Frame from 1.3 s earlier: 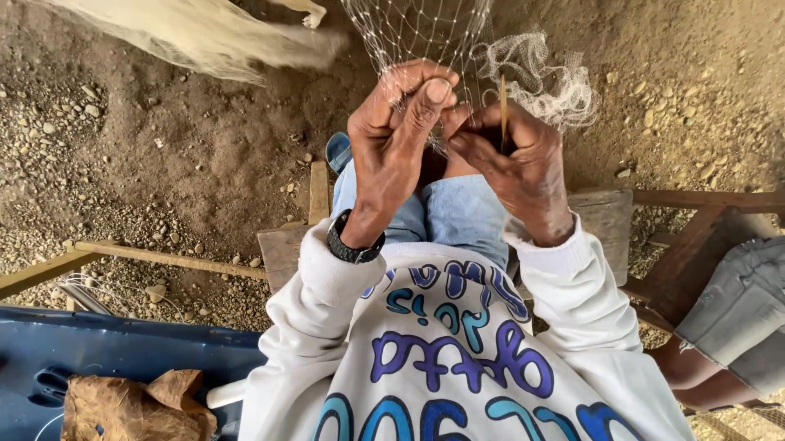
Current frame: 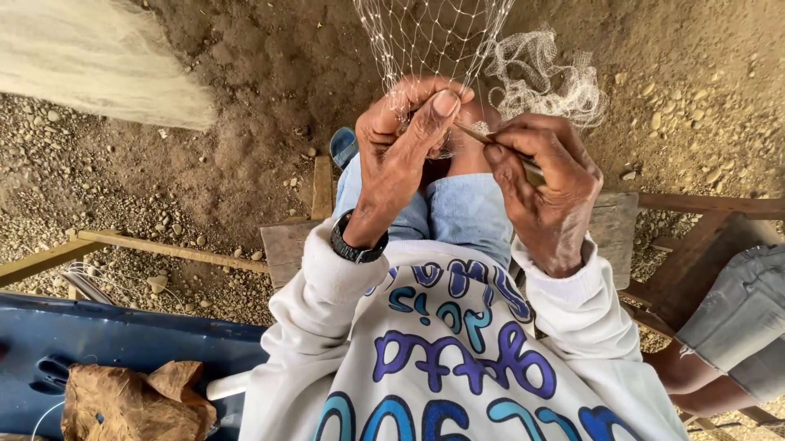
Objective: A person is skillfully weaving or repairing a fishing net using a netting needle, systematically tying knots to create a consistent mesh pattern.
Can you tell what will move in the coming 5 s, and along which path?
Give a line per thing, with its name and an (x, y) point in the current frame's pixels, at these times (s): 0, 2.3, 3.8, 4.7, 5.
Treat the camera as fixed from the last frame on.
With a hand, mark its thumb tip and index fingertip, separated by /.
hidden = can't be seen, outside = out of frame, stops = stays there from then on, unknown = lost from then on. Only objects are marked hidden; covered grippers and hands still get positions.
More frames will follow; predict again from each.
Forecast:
wooden netting needle: (505, 151) (491, 341) hidden hidden hidden
white mesh fishing net: (456, 55) (479, 56) (485, 66) (460, 49) (508, 47)
left hand: (447, 100)/(468, 98) (478, 121)/(480, 103) (474, 130)/(471, 117) (432, 100)/(443, 94) (486, 110)/(490, 110)
right hand: (494, 140)/(497, 139) (519, 311)/(487, 292) unknown

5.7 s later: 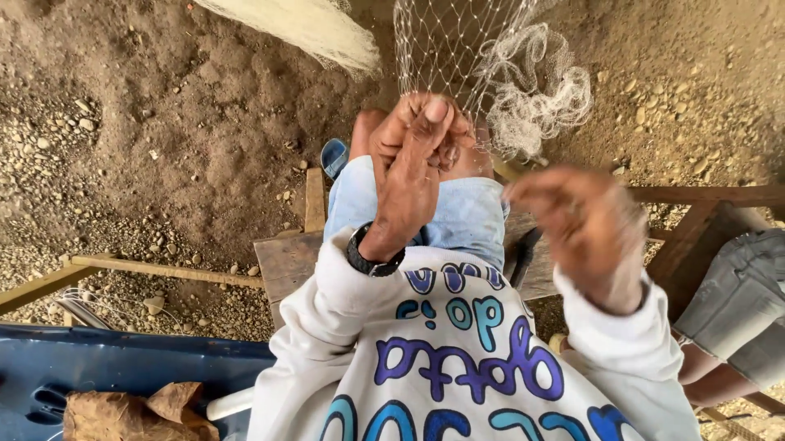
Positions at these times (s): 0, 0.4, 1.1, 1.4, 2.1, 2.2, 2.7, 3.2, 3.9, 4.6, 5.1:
wooden netting needle: hidden (519, 138) (491, 272) (586, 237) (721, 188) (683, 191) (617, 70) (535, 32) (524, 222) hidden hidden
white mesh fishing net: (472, 61) (463, 64) (476, 64) (475, 59) (466, 52) (454, 48) (441, 54) (443, 59) (444, 61) (491, 86) (498, 94)
left hand: (439, 112)/(452, 122) (434, 117)/(448, 128) (454, 114)/(471, 121) (476, 126)/(483, 106) (439, 91)/(455, 78) (429, 92)/(441, 73) (410, 115)/(431, 100) (417, 116)/(435, 104) (398, 113)/(421, 113) (451, 135)/(467, 139) (471, 145)/(482, 127)
right hand: (597, 193)/(519, 191) (516, 149)/(513, 131) (493, 302)/(509, 292) unknown

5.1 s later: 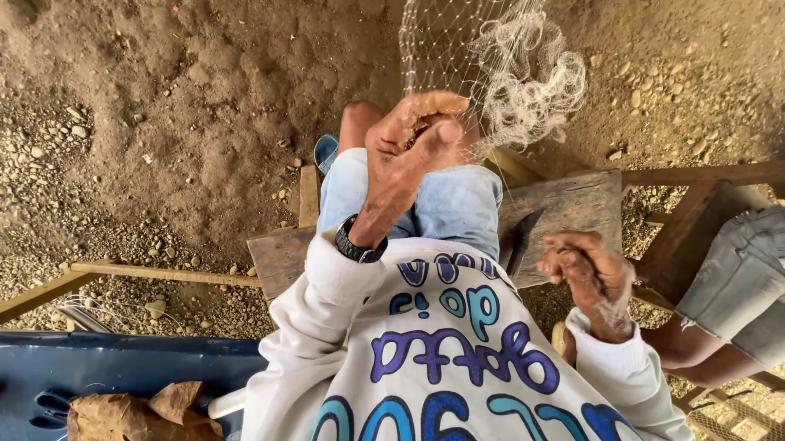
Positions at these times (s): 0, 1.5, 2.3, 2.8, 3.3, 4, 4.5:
wooden netting needle: hidden hidden (497, 93) (494, 95) (473, 119) (469, 268) (429, 233)
white mesh fishing net: (476, 64) (458, 52) (452, 38) (451, 33) (462, 38) (447, 60) (463, 76)
left hand: (449, 119)/(462, 101) (454, 119)/(448, 99) (457, 112)/(454, 104) (455, 108)/(452, 101) (457, 109)/(465, 99) (443, 118)/(450, 103) (474, 135)/(469, 131)
right hand: (563, 258)/(551, 239) (523, 129)/(503, 100) (514, 90)/(508, 80) (499, 83)/(497, 82) (469, 149)/(504, 152) (463, 254)/(453, 248) (439, 241)/(426, 241)

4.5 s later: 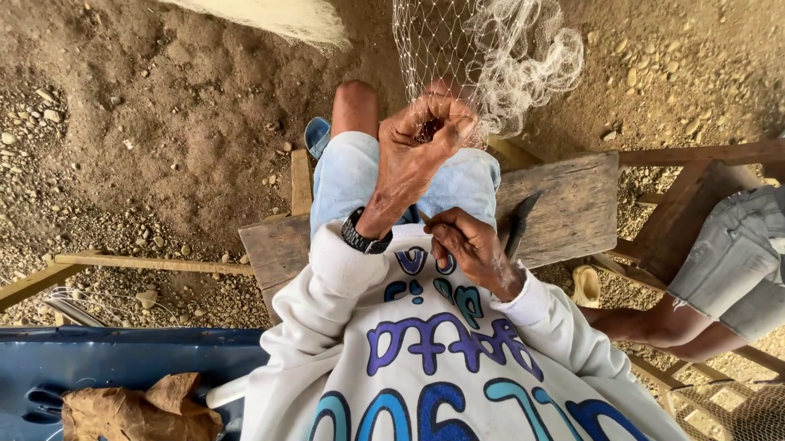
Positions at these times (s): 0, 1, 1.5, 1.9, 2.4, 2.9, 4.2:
wooden netting needle: (429, 222) (558, 211) (444, 290) (464, 212) (497, 83) (452, 72) (471, 174)
white mesh fishing net: (469, 55) (455, 51) (447, 56) (422, 42) (434, 23) (433, 19) (422, 42)
left hand: (480, 119)/(474, 115) (434, 114)/(444, 98) (464, 133)/(437, 102) (427, 118)/(428, 101) (453, 113)/(441, 107) (444, 94)/(444, 84) (420, 105)/(438, 90)
right hand: (440, 230)/(426, 230) (563, 228)/(554, 201) (466, 306)/(435, 287) (479, 206)/(467, 212) (524, 63)/(508, 67) (431, 124)/(464, 131) (470, 149)/(469, 144)

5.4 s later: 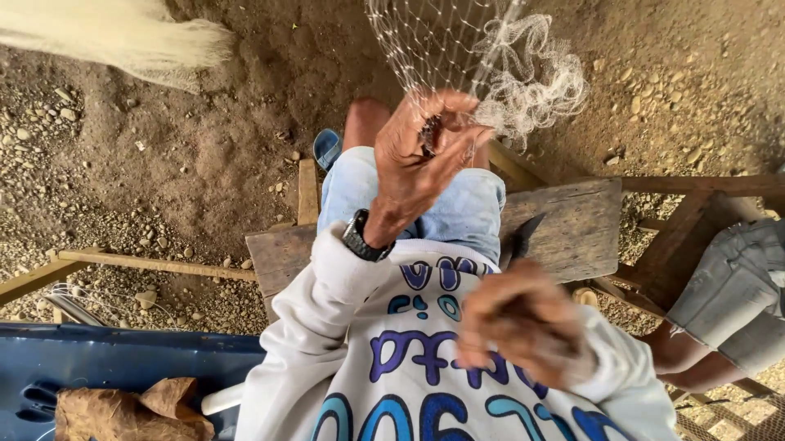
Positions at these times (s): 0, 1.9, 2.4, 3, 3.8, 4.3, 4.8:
wooden netting needle: hidden hidden hidden hidden hidden (579, 347) (752, 186)
white mesh fishing net: (466, 59) (451, 67) (431, 52) (449, 70) (464, 64) (454, 63) (463, 67)
left hand: (482, 132)/(459, 102) (454, 140)/(453, 136) (425, 127)/(429, 121) (440, 137)/(455, 146) (453, 137)/(465, 146) (463, 142)/(469, 122) (450, 131)/(460, 114)

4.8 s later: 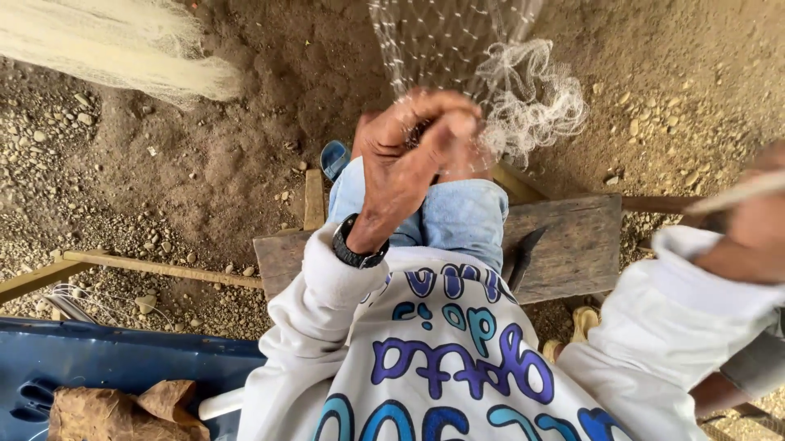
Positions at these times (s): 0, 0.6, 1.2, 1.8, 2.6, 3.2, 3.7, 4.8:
wooden netting needle: (742, 192) (577, 67) (555, 14) (531, 47) (738, 174) hidden hidden hidden
white mesh fishing net: (472, 64) (435, 46) (421, 46) (427, 47) (448, 60) (474, 82) (469, 86) (479, 91)
left hand: (458, 123)/(468, 108) (405, 110)/(428, 102) (409, 116)/(430, 113) (401, 114)/(422, 112) (440, 139)/(433, 129) (459, 145)/(457, 145) (454, 148)/(450, 145) (494, 150)/(502, 161)
right hand: (784, 131)/outside (597, 35)/(602, 45) outside/(529, 14) outside/(538, 23) outside/(776, 194) (574, 287)/(560, 270) (587, 286)/(573, 268) (388, 382)/(363, 380)

